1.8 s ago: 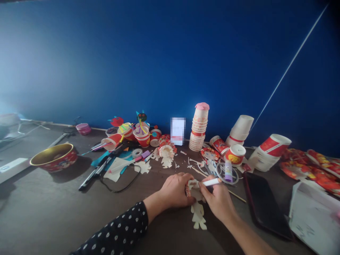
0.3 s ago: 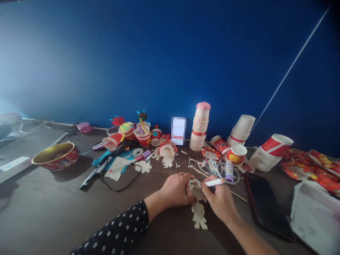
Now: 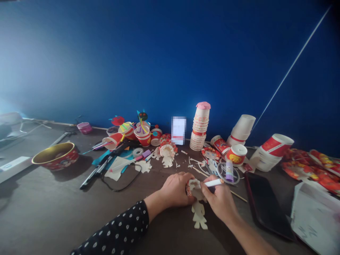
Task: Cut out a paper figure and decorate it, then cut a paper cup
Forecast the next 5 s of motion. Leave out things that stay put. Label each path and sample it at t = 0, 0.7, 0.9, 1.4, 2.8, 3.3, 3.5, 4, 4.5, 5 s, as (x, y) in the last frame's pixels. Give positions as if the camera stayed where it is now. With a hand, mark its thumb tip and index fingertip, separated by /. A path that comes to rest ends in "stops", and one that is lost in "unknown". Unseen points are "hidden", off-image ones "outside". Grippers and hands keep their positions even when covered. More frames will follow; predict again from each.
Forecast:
white marker with orange end: (211, 183) (211, 183) (212, 183) (210, 184) (211, 183) (211, 183) (211, 183) (212, 183) (214, 183) (219, 185)
right hand: (202, 183)/(204, 187) (202, 182)/(204, 187) (202, 182)/(203, 187) (201, 183)/(203, 187) (202, 182)/(203, 186) (202, 182)/(203, 186) (202, 182)/(203, 187) (203, 182)/(204, 187) (205, 181)/(206, 187) (210, 182)/(209, 187)

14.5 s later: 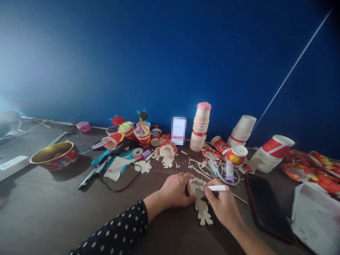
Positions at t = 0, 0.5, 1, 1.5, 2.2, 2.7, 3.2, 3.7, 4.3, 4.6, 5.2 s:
white marker with orange end: (215, 188) (215, 188) (215, 188) (215, 188) (215, 189) (215, 188) (216, 188) (216, 187) (217, 186) (220, 186) (224, 188)
right hand: (205, 186)/(207, 191) (205, 186)/(206, 191) (205, 186)/(206, 191) (205, 186)/(206, 191) (205, 187)/(206, 193) (206, 187)/(207, 193) (206, 186)/(208, 192) (206, 186)/(208, 191) (207, 185)/(209, 191) (210, 182)/(211, 188) (212, 184)/(212, 189)

